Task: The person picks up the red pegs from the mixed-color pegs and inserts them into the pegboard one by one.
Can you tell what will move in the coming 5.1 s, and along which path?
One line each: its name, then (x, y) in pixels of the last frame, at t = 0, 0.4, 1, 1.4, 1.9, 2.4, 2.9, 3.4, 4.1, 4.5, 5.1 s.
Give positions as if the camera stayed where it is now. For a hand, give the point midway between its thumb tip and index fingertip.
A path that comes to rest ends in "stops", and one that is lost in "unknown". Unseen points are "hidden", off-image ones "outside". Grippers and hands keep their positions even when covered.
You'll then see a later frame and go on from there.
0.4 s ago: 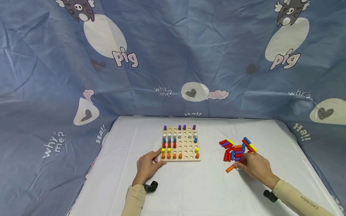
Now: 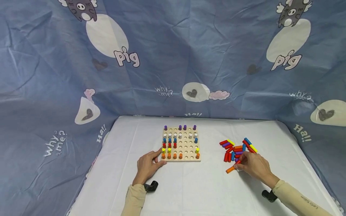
red peg: (238, 162) (238, 160) (230, 159) (215, 153) (199, 141) (185, 143) (182, 144) stops
right hand: (234, 164) (233, 163) (227, 156) (213, 149) (197, 138) (182, 142) (179, 143) (177, 143) stops

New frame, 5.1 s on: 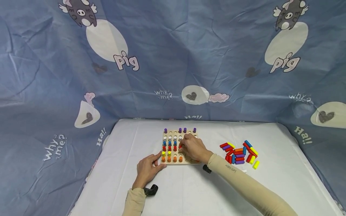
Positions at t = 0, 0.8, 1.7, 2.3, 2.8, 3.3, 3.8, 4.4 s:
red peg: (227, 158) (227, 158) (227, 158) (224, 158) (224, 158) (223, 162) (219, 155) (206, 149)
right hand: (176, 148) (199, 148) (222, 160) (219, 159) (218, 160) (218, 158) (213, 150) (204, 147)

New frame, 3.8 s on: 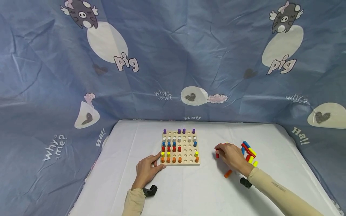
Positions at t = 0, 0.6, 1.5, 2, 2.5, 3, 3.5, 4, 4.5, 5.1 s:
red peg: (217, 155) (205, 149) (192, 146) (188, 148) (186, 149) stops
right hand: (212, 151) (203, 147) (189, 144) (185, 146) (182, 147) (182, 147) (180, 149) (180, 148) (180, 148) (194, 144)

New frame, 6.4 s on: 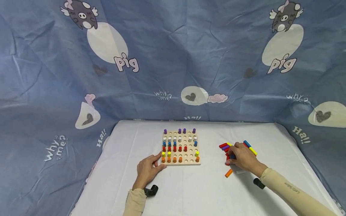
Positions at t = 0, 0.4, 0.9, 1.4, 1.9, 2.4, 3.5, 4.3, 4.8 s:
red peg: (228, 160) (226, 159) (223, 160) (220, 160) (216, 154) (209, 150) (193, 148) stops
right hand: (225, 159) (222, 161) (218, 164) (215, 162) (211, 156) (206, 149) (189, 146) stops

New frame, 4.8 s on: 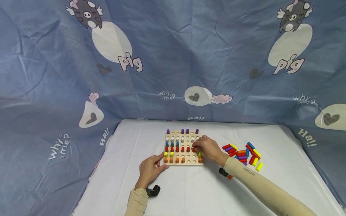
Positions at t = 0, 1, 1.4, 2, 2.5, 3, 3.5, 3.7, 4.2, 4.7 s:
red peg: (226, 146) (226, 146) (226, 146) hidden hidden (223, 146) (221, 143) (219, 143) (215, 144) (207, 145)
right hand: (191, 148) (189, 149) (190, 148) (209, 144) (220, 145) (218, 147) (215, 143) (214, 142) (210, 142) (205, 143)

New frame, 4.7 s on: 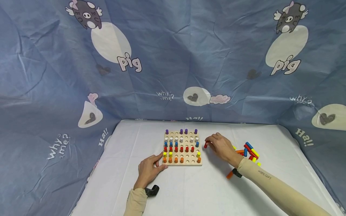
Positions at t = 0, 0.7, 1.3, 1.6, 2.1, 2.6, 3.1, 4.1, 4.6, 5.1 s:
red peg: (206, 145) (199, 147) stops
right hand: (203, 143) (194, 146) (195, 146) (195, 146) (194, 148) (194, 149) (194, 147) (234, 138) (241, 143) (241, 147)

